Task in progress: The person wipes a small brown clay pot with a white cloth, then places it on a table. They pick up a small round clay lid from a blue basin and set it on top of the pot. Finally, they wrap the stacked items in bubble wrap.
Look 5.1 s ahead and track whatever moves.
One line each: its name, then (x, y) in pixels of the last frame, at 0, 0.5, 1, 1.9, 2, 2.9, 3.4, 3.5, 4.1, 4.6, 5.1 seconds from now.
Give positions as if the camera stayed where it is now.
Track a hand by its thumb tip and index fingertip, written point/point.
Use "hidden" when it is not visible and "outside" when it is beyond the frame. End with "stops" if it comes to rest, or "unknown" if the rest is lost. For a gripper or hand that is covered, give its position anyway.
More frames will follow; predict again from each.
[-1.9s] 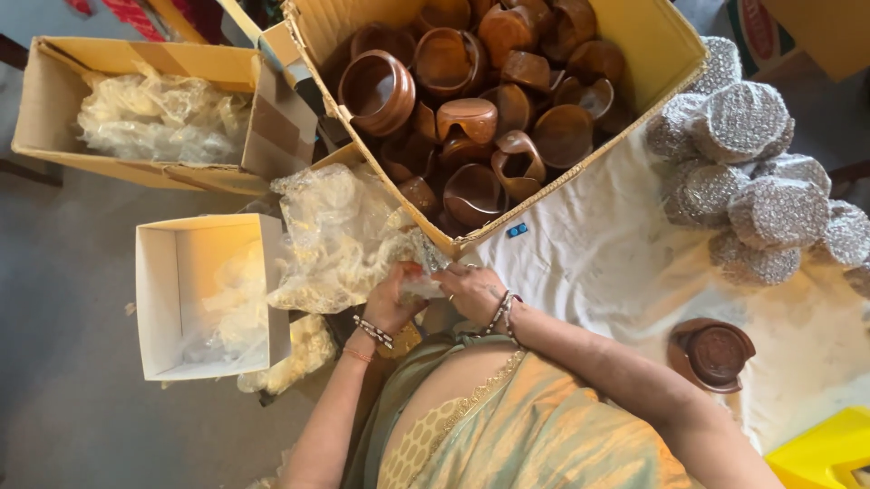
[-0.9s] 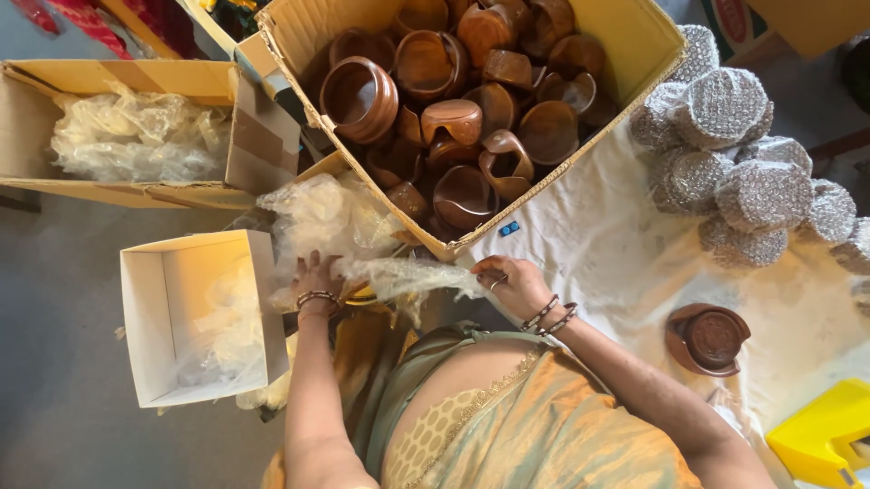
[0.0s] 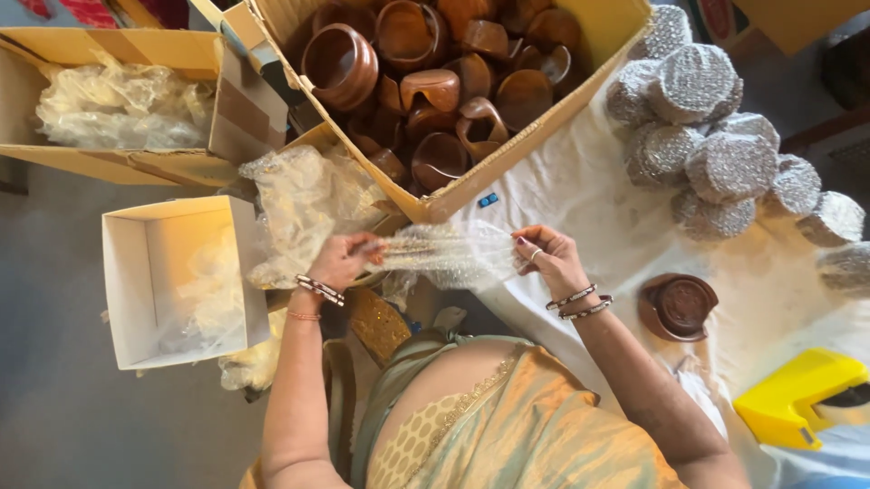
clear bubble wrap sheet: (449, 254) (434, 271) (428, 274) (338, 264) (341, 266) (353, 244) (361, 228) (385, 243) (519, 249) (583, 278) (624, 277)
crumpled bundle of plastic wrap: (310, 211) (310, 211) (305, 211) (300, 185) (302, 187) (315, 185) (317, 188) (316, 194) (303, 217) stops
left hand: (383, 255)/(386, 251) (430, 306)/(438, 298) (342, 278)/(334, 254) (315, 259)/(310, 233) (294, 240)/(288, 220) (301, 219)/(306, 176) (321, 221)/(314, 183) (322, 220)/(308, 182) (489, 239)/(500, 220) (529, 228)/(530, 202) (589, 336)/(618, 292)
right hand: (520, 242)/(514, 238) (459, 309)/(451, 286) (465, 297)/(466, 294) (344, 255)/(318, 247) (345, 250)/(326, 241) (377, 213)/(365, 203) (380, 268)/(380, 230) (414, 266)/(410, 230) (551, 261)/(537, 261) (589, 331)/(587, 317) (628, 339)/(642, 323)

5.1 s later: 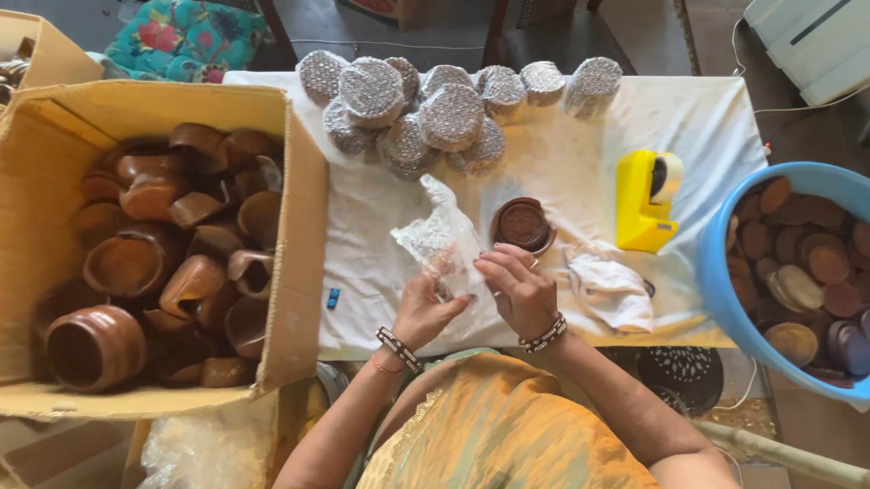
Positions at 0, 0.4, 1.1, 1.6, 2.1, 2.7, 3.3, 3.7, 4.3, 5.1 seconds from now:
clear bubble wrap sheet: (443, 242) (492, 231) (466, 212) (489, 231) (475, 238) (456, 232) (462, 248) (427, 250) (441, 233) (354, 211)
brown clay pot with stacked lids: (522, 227) (522, 227) (522, 227) (522, 227) (522, 227) (522, 227) (522, 227) (522, 227) (522, 227) (550, 188)
left hand: (472, 300)/(455, 250) (473, 264)/(465, 239) (479, 233)/(488, 223) (454, 246)/(467, 235) (398, 244)/(372, 215) (434, 202)/(438, 184) (489, 232)/(466, 163) (477, 206)/(469, 197) (399, 157)/(400, 167) (447, 226)/(451, 214)
right hand: (490, 275)/(482, 260) (564, 222)/(558, 217) (560, 220)/(570, 197) (554, 242)/(548, 213) (559, 217)/(556, 209) (511, 252)/(518, 246) (516, 233)/(514, 227) (504, 248)/(504, 232) (519, 242)/(530, 231) (532, 223)/(521, 205)

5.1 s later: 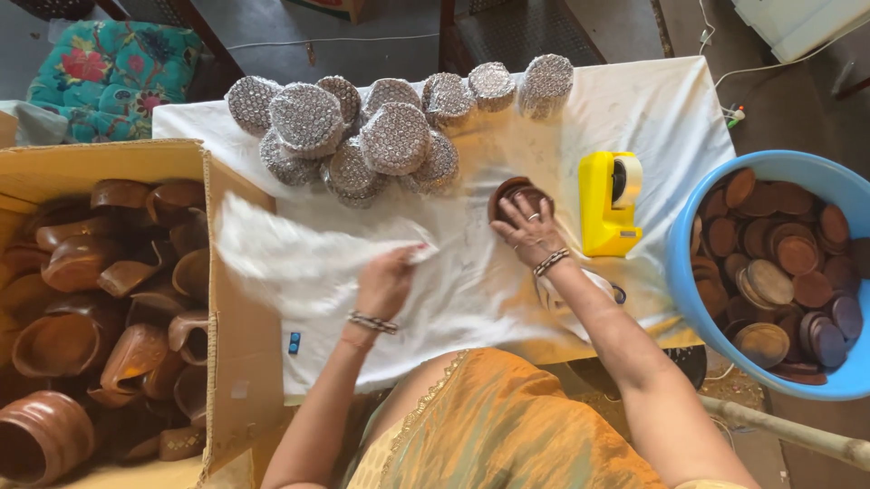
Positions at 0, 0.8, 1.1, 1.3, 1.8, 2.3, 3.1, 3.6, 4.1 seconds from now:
clear bubble wrap sheet: (313, 258) (456, 243) (456, 250) (438, 249) (397, 220) (401, 274) (450, 241) (431, 234) (429, 256)
left hand: (413, 263)/(417, 247) (435, 300)/(435, 292) (428, 284)/(426, 281) (421, 259)/(404, 225) (392, 265)/(388, 244) (458, 312)/(452, 299) (433, 281)/(414, 250) (435, 293)/(444, 283) (462, 325)/(458, 311)
right hand: (505, 240)/(493, 223) (515, 239)/(510, 246) (504, 251)/(502, 258) (474, 272)/(482, 261) (510, 209)/(504, 208) (450, 268)/(452, 258) (484, 267)/(484, 274) (483, 244)/(486, 244) (462, 276)/(467, 256)

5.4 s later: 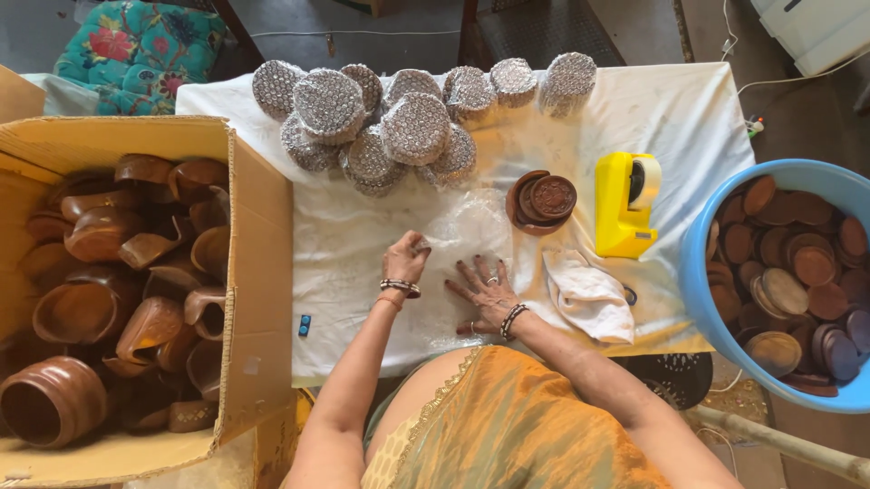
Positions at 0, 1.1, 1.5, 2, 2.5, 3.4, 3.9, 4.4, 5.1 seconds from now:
clear bubble wrap sheet: (455, 265) (439, 270) (444, 265) (441, 267) (437, 266) (440, 259) (429, 259) (426, 260) (446, 260)
left hand: (425, 247)/(416, 239) (397, 235)/(395, 213) (384, 238)/(376, 214) (448, 292)/(442, 247) (380, 260)/(386, 243) (420, 249)/(412, 219) (440, 278)/(436, 249) (444, 296)/(433, 251) (458, 302)/(473, 275)
right hand: (458, 335)/(446, 282) (468, 333)/(450, 287) (504, 292)/(485, 283) (476, 315)/(474, 274) (494, 299)/(482, 267) (518, 289)/(498, 283) (505, 304)/(507, 281) (469, 299)/(464, 277) (522, 256)/(531, 231)

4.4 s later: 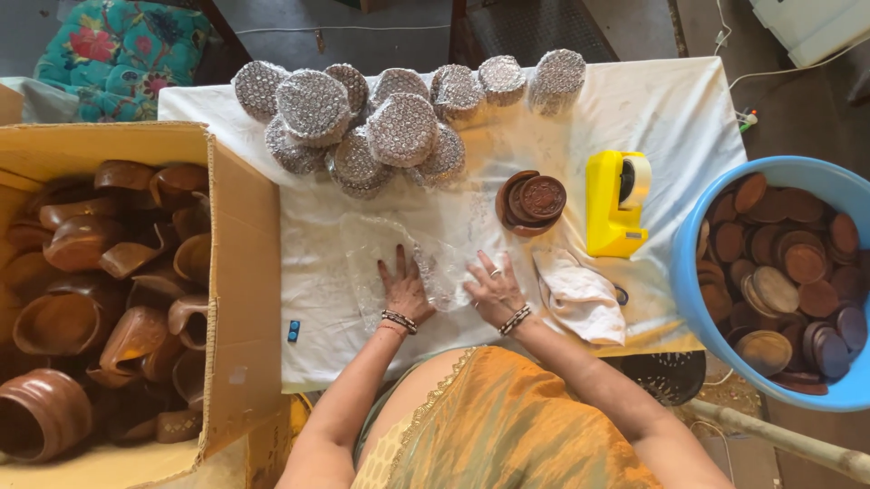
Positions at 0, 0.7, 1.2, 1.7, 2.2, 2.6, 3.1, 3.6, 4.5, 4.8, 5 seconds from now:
clear bubble wrap sheet: (421, 265) (442, 265) (431, 270) (422, 273) (416, 267) (413, 267) (412, 267) (413, 269) (431, 269) stops
brown clay pot with stacked lids: (530, 202) (530, 202) (530, 202) (530, 202) (528, 201) (526, 202) (513, 203) (508, 204) (446, 236) (450, 246) (449, 260)
left hand: (441, 300)/(429, 255) (455, 307)/(470, 279) (461, 340)/(473, 291) (483, 301)/(486, 268) (476, 327)/(484, 284) (476, 329)/(483, 283) (474, 331)/(484, 281) (475, 332)/(486, 282) (502, 331)/(510, 306) (511, 344)/(519, 316) (515, 351)/(521, 335)
right hand: (466, 304)/(461, 281) (519, 260)/(527, 234) (492, 324)/(476, 275) (504, 273)/(505, 260) (517, 218)/(528, 192) (536, 204)/(556, 207) (521, 202)/(528, 200) (522, 205)/(521, 205) (455, 256)/(465, 220) (464, 259)/(463, 242) (459, 280)/(455, 264)

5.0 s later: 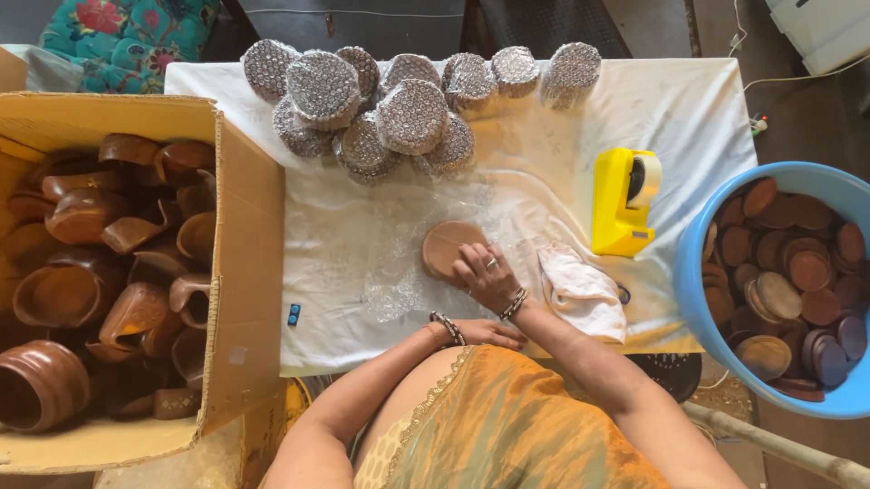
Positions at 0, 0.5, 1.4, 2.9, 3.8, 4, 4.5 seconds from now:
clear bubble wrap sheet: (435, 258) (435, 258) (458, 251) stops
left hand: (514, 348)/(521, 332) (393, 257)/(374, 236) (454, 244)/(454, 245) (462, 263)/(454, 241) stops
right hand: (462, 273)/(459, 257) (461, 285)/(457, 271) (470, 287)/(459, 266) (520, 233)/(525, 225) (582, 213)/(578, 212) (557, 216)/(556, 212) (514, 226)/(510, 225)

